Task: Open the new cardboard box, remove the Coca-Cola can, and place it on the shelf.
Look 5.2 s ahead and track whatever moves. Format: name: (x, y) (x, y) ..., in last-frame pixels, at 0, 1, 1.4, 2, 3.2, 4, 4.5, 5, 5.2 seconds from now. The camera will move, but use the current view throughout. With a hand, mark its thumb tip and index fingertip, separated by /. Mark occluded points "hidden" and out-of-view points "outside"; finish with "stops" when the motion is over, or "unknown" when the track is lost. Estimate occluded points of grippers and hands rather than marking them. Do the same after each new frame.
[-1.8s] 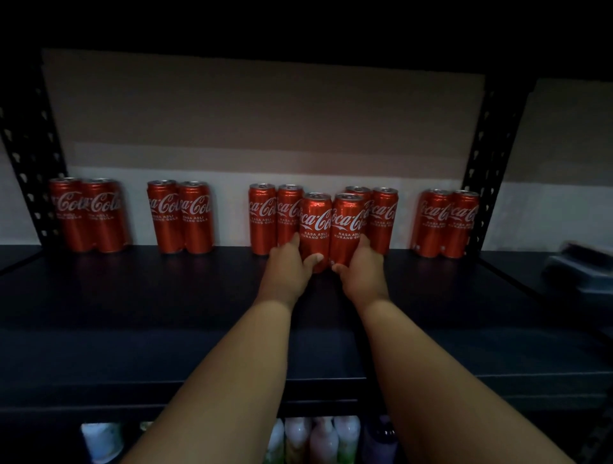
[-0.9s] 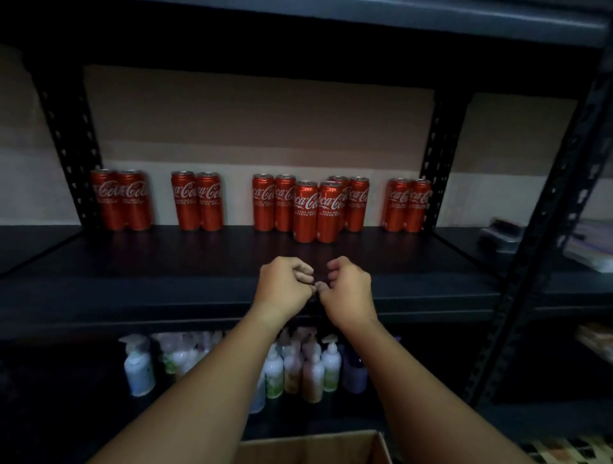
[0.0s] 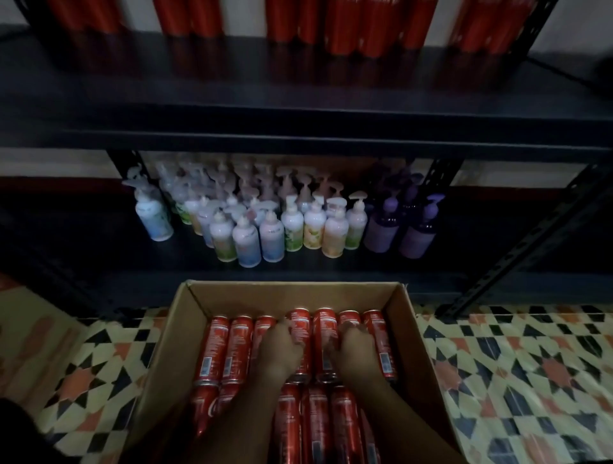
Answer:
red Coca-Cola can: (300, 342) (301, 356) (300, 357) (293, 340) outside outside outside stops
red Coca-Cola can: (326, 342) (325, 356) (323, 354) (322, 338) outside outside outside outside outside
left hand: (301, 343)/(300, 329) (307, 361)/(288, 311) (313, 361)/(298, 313) (305, 352)/(293, 297) (221, 13)/outside (234, 15)/outside (231, 18)/outside (228, 20)/outside (219, 21)/outside
right hand: (326, 338)/(335, 334) (317, 361)/(329, 309) (322, 373)/(324, 310) (316, 350)/(323, 302) outside (230, 2)/outside (236, 48)/outside (238, 60)/outside (237, 57)/outside

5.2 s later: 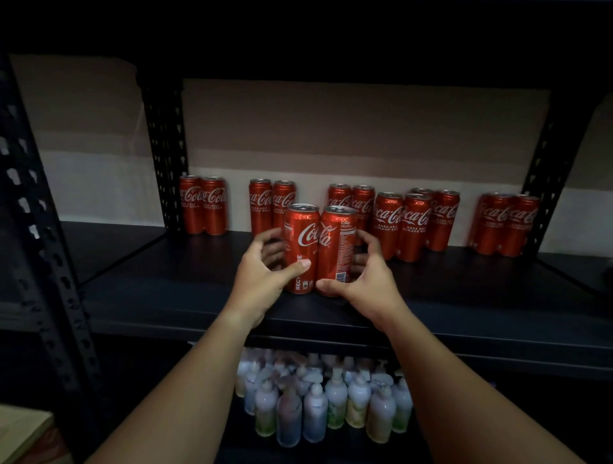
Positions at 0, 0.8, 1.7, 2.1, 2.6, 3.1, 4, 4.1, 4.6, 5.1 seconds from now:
red Coca-Cola can: (302, 249) (302, 248) (301, 248) (299, 247) (299, 248) (299, 242) (293, 222) stops
red Coca-Cola can: (336, 251) (336, 250) (335, 250) (333, 249) (333, 250) (332, 243) (319, 223) stops
left hand: (309, 265)/(284, 232) (317, 267)/(288, 237) (310, 269)/(284, 237) (309, 272)/(284, 240) (312, 273)/(285, 239) (311, 267)/(287, 238) (303, 244)/(286, 224) stops
right hand: (317, 285)/(354, 231) (317, 281)/(355, 231) (312, 279)/(352, 231) (318, 280)/(353, 231) (317, 275)/(352, 233) (316, 269)/(340, 249) (308, 244)/(327, 233) (310, 249)/(329, 231) stops

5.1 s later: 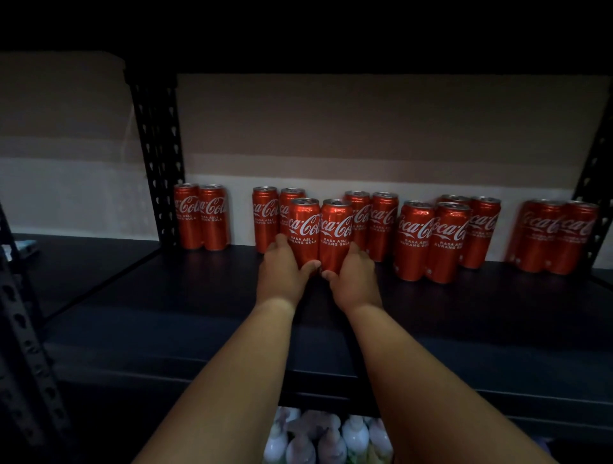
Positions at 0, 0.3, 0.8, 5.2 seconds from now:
left hand: (317, 262)/(291, 241) (318, 262)/(291, 241) (319, 263)/(291, 244) outside/(434, 441)
right hand: (326, 273)/(347, 247) (326, 273)/(348, 245) (328, 272)/(350, 244) outside

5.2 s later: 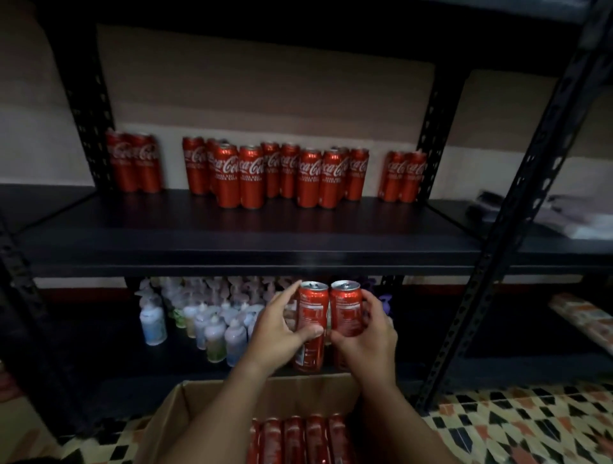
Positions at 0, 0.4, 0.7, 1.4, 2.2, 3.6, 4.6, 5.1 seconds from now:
red Coca-Cola can: (310, 325) (289, 239) (277, 213) (268, 195) (273, 198) (277, 198) (278, 197) (318, 195)
red Coca-Cola can: (346, 323) (330, 240) (316, 213) (306, 201) (307, 202) (309, 201) (309, 201) (344, 199)
left hand: (322, 329)/(302, 281) (301, 242)/(277, 190) (289, 212)/(265, 164) (285, 208)/(255, 172) (286, 218)/(259, 188) (289, 226)/(266, 202) (288, 224)/(267, 199) (327, 218)/(309, 197)
right hand: (322, 326)/(350, 285) (306, 250)/(342, 206) (294, 220)/(330, 179) (283, 226)/(322, 185) (291, 230)/(323, 194) (290, 229)/(325, 190) (290, 229)/(323, 192) (329, 225)/(353, 190)

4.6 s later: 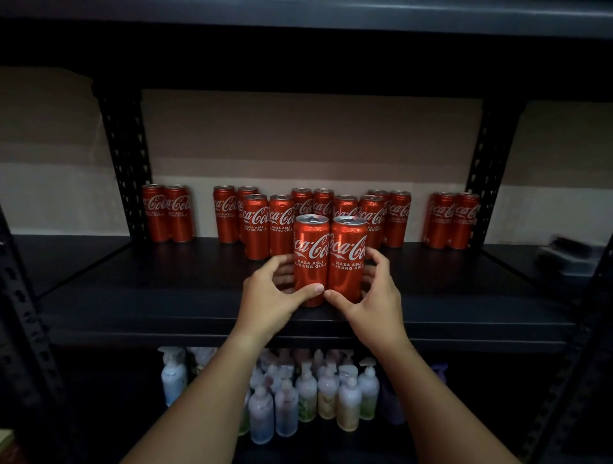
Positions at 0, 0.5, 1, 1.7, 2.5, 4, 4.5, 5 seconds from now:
red Coca-Cola can: (311, 260) (351, 256) (413, 239) (422, 235) (428, 238) stops
red Coca-Cola can: (347, 261) (385, 257) (444, 241) (452, 237) stops
left hand: (323, 288)/(298, 256) (368, 279)/(346, 253) (428, 260)/(406, 242) (441, 258)/(419, 242) (432, 294)/(430, 284) outside outside outside
right hand: (325, 293)/(363, 248) (370, 285)/(398, 242) (433, 264)/(457, 234) (446, 259)/(461, 238) (444, 294)/(460, 274) unknown

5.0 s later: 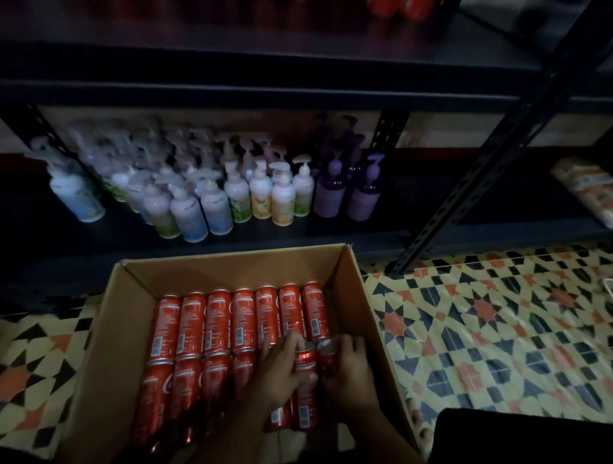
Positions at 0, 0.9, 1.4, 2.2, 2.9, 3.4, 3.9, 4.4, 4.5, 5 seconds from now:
red Coca-Cola can: (306, 387) (179, 32) outside outside outside outside outside outside outside outside
red Coca-Cola can: (330, 373) (297, 59) outside outside outside outside outside stops
left hand: (316, 376)/(309, 353) (212, 13)/outside outside outside outside outside outside outside outside outside
right hand: (318, 368)/(336, 333) (244, 26)/outside outside outside outside outside outside outside outside outside

